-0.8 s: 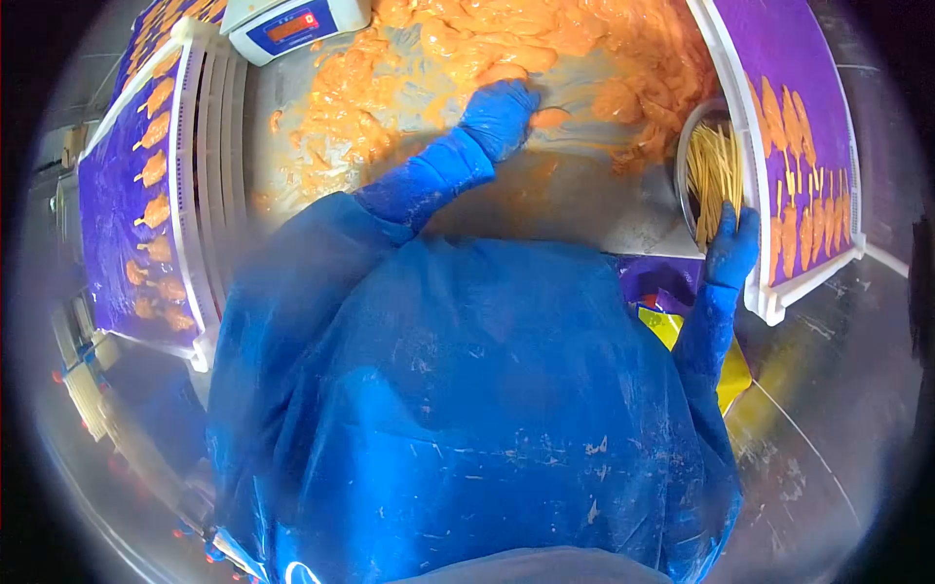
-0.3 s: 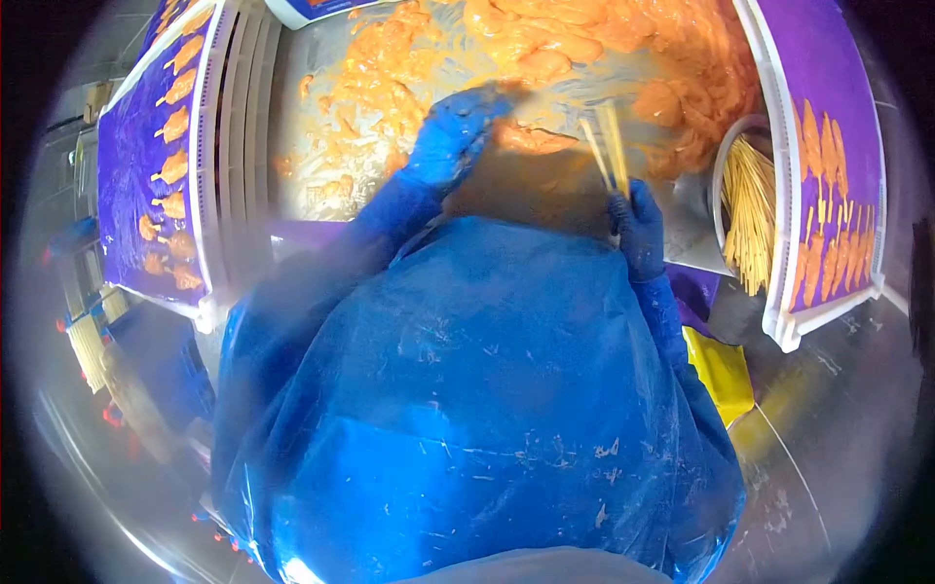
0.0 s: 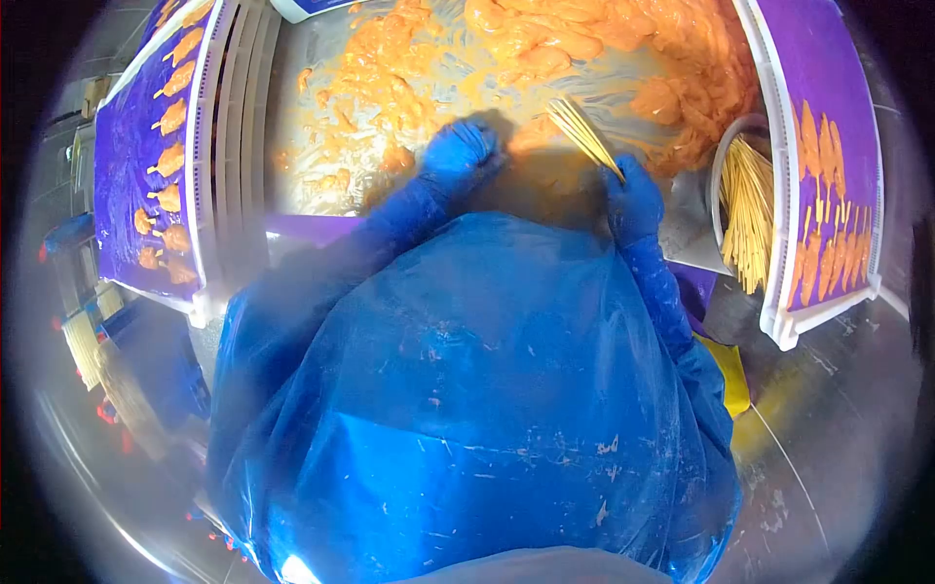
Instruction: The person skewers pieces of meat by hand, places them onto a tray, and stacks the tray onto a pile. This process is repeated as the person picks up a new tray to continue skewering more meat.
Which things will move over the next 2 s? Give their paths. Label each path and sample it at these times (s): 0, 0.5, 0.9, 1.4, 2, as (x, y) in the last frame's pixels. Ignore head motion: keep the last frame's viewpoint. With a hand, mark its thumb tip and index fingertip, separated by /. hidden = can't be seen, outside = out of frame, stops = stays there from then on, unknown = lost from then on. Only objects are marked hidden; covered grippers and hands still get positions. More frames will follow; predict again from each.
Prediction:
bunch of wooden skewers: (587, 140) (627, 142) (586, 156) (599, 152) (587, 159)
left hand: (499, 153)/(494, 145) (504, 125)/(511, 109) (498, 138)/(502, 126) (510, 143)/(515, 129) (520, 151)/(529, 139)
right hand: (602, 169)/(609, 170) (622, 179)/(625, 180) (609, 187)/(615, 178) (603, 186)/(612, 186) (602, 193)/(610, 193)

